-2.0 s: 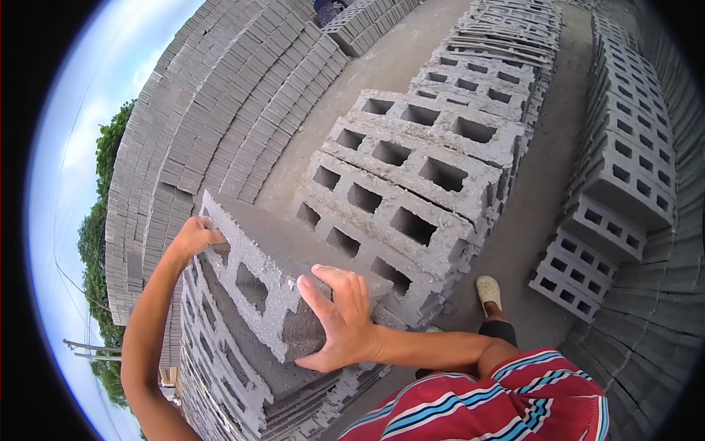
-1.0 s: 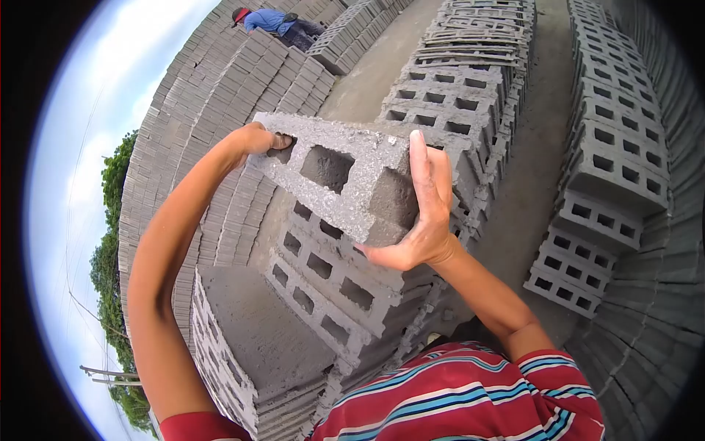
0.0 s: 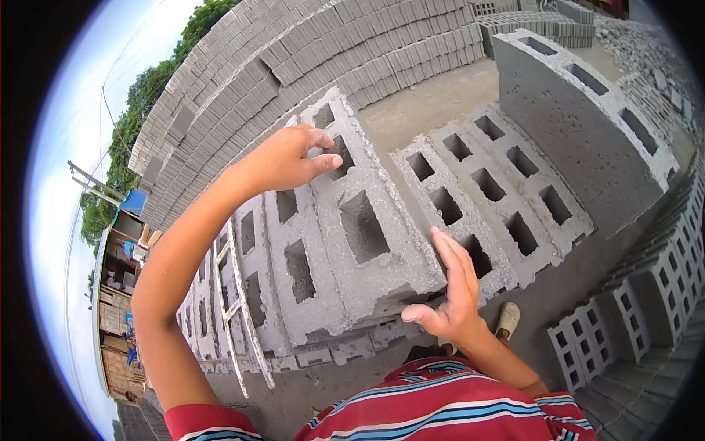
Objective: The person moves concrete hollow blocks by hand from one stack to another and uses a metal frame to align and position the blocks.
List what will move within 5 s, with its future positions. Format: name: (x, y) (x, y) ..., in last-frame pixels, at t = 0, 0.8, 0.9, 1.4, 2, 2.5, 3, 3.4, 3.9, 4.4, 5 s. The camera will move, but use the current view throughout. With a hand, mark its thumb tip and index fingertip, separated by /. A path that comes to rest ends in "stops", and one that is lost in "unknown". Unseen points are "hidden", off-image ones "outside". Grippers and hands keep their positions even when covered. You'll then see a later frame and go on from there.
grey concrete hollow block: (369, 204) (382, 198) (390, 186) (409, 182) (372, 183) (370, 205) (426, 205) (481, 194) (511, 190) (541, 158) (541, 158)
grey concrete hollow block: (297, 237) (297, 237) (297, 237) (297, 237) (297, 237) (297, 237) (297, 237) (297, 237) (297, 237) (297, 237) (314, 256)
left hand: (333, 163)/(326, 146) (373, 338)/(309, 303) (379, 330)/(310, 297) (377, 333)/(313, 294) (353, 146)/(325, 116) (356, 138)/(358, 134) (428, 98)/(426, 95) (515, 106)/(506, 100) (540, 111)/(513, 60) (234, 306)/(222, 267) (306, 259)/(274, 231)
right hand: (395, 314)/(440, 239) (393, 282)/(431, 235) (411, 260)/(445, 219) (455, 249)/(484, 202) (420, 291)/(496, 219) (428, 280)/(492, 221) (552, 285)/(627, 217) (603, 275)/(651, 234) (582, 274)/(646, 237) (368, 361)/(407, 332) (327, 322)/(362, 300)

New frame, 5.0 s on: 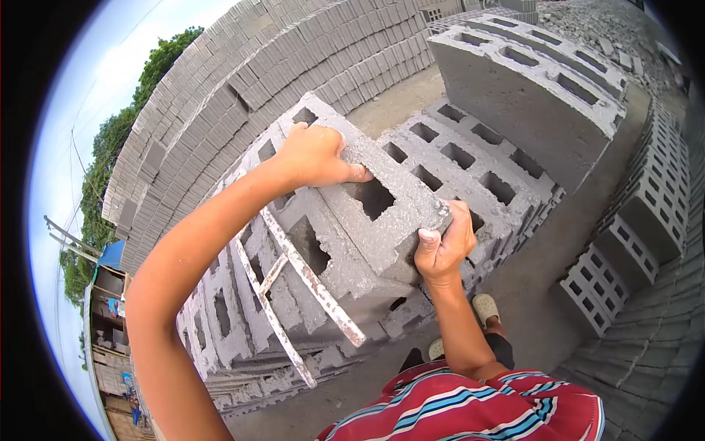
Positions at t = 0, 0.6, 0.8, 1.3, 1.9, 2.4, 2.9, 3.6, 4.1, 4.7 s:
grey concrete hollow block: (369, 187) (375, 174) (378, 161) (371, 156) stops
ladder-shaped metal frame: (278, 270) (278, 270) (278, 270) (278, 270) (261, 254) (248, 191) (476, 173) (409, 214) (394, 223) (409, 185)
left hand: (368, 182)/(322, 168) (365, 165)/(327, 156) (373, 150)/(337, 140) (276, 215)/(249, 195) (315, 409)/(312, 392) (331, 427)/(329, 411) (381, 278)/(320, 260) (361, 263)/(340, 259) (363, 267)/(341, 263) (362, 269)/(338, 262)
right hand: (416, 226)/(441, 201) (432, 204)/(445, 185) (440, 182)/(452, 169) (440, 189)/(460, 169) (301, 335)/(298, 261) (298, 377)/(327, 198) (567, 359)/(504, 278) (544, 344)/(470, 284) (532, 354)/(466, 281) (541, 354)/(471, 273)

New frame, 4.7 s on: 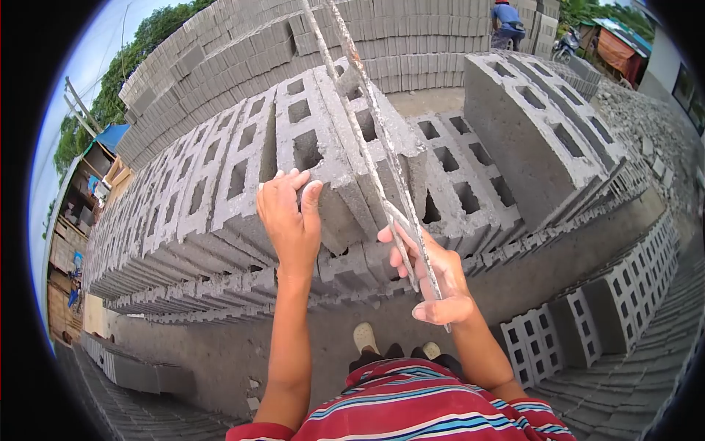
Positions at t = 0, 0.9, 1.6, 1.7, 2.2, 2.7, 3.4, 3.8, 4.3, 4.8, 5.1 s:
ladder-shaped metal frame: (374, 138) (463, 72) (451, 65) (439, 86) (465, 71) (453, 96) (203, 64) (191, 189) (193, 202) (197, 195) (197, 195)
left hand: (318, 186)/(304, 176) (316, 186)/(304, 178) (317, 188)/(304, 177) (317, 189)/(303, 178) (314, 190)/(301, 178) (315, 192)/(302, 179) (207, 248)/(198, 205) (166, 243)/(157, 220) (176, 246)/(166, 229) (172, 176)/(163, 158) (334, 87)/(327, 63)
right hand: (427, 317)/(393, 219) (506, 124)/(440, 170) (442, 123)/(410, 165) (419, 145)/(399, 180) (470, 125)/(437, 176) (434, 165)/(416, 201) (213, 225)/(240, 244) (164, 175)/(169, 199) (176, 221)/(200, 213) (472, 174)/(475, 174) (413, 181)/(440, 154)

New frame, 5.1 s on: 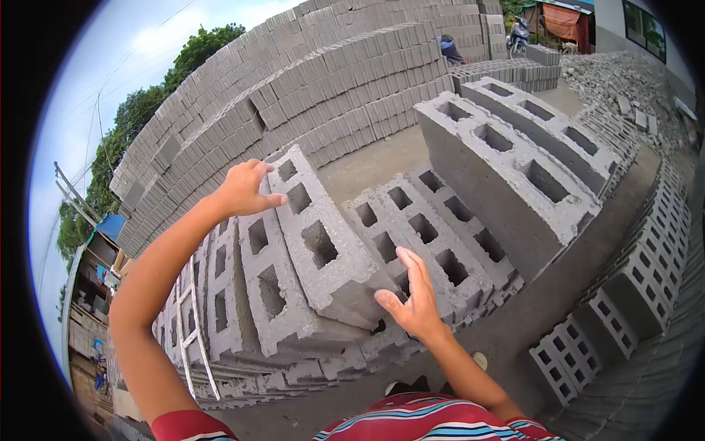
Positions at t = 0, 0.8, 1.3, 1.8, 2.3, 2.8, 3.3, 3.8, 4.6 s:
grey concrete hollow block: (322, 237) (346, 220) (409, 213) (444, 214) (431, 222) (589, 249) stops
ladder-shaped metal frame: (192, 329) (192, 329) (192, 329) (192, 329) (192, 329) (197, 330) (179, 326) (195, 424) (616, 371)
left hand: (279, 201)/(268, 172) (302, 195)/(303, 188) (346, 170)/(351, 166) (398, 169)/(380, 158) (250, 173)/(239, 181) (179, 313)/(170, 321) (159, 285)/(163, 290) (165, 377)/(144, 346) (660, 357)/(653, 355)
right hand: (375, 295)/(401, 252) (363, 289)/(383, 246) (419, 295)/(446, 243) (475, 272)/(490, 234) (479, 271)/(484, 249) (436, 401)/(458, 380) outside outside/(279, 413) (618, 397)/(619, 369)

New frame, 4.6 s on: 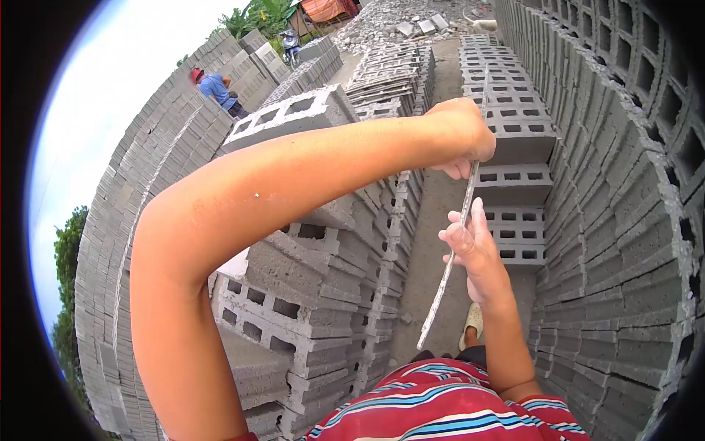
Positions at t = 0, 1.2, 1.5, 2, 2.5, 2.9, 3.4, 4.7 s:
grey concrete hollow block: (271, 180) (271, 180) (271, 180) (271, 180) (271, 180) (271, 180) (271, 180) (297, 184)
ladder-shaped metal frame: (465, 209) (395, 148) (384, 144) (384, 143) (389, 140) (386, 126) (377, 131) (415, 207)
left hand: (477, 153)/(470, 161) (331, 111)/(321, 115) (334, 110)/(326, 114) (336, 113)/(322, 117) (333, 119)/(318, 120) (334, 119)/(319, 120) (333, 120)/(317, 122) (321, 160)/(298, 176)
right hand: (449, 227)/(474, 204) (414, 187)/(403, 176) (411, 180)/(396, 169) (423, 171)/(398, 172) (424, 167)/(399, 166) (426, 159)/(403, 152) (417, 167)/(394, 159) (425, 297)/(414, 251)

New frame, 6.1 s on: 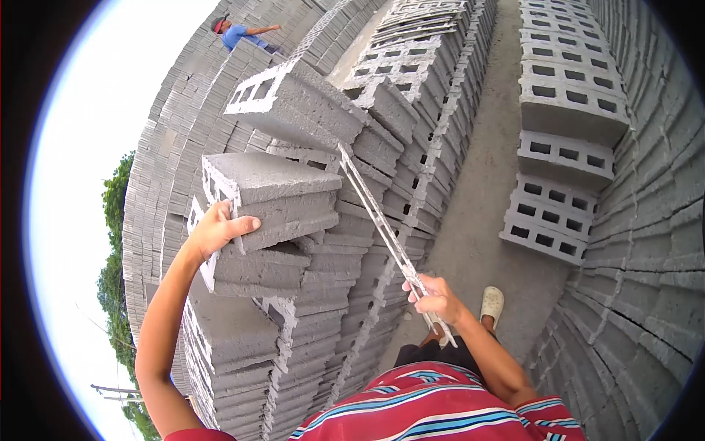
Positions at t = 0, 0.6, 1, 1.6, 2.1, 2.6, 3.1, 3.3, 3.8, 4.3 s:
grey concrete hollow block: (248, 265) (248, 265) (248, 265) (248, 265) (239, 275) (242, 285) (238, 289) stops
ladder-shaped metal frame: (388, 237) (378, 235) (400, 206) (372, 245) (326, 311) (340, 315) (293, 282) (277, 281) (255, 262) (282, 262)
left hand: (256, 224)/(248, 214) (259, 226)/(250, 219) (262, 201)/(251, 196) (231, 202)/(217, 181) (232, 269)/(232, 257) (225, 292)/(223, 271) (231, 329)/(220, 306) stops
right hand: (422, 308)/(402, 278) (418, 307)/(405, 268) (429, 307)/(415, 249) (400, 349)/(392, 295) (344, 386)/(336, 349) (365, 382)/(357, 346) (351, 362)/(330, 328) (341, 355)/(319, 314) (329, 337)/(302, 298) (337, 326)/(315, 289)

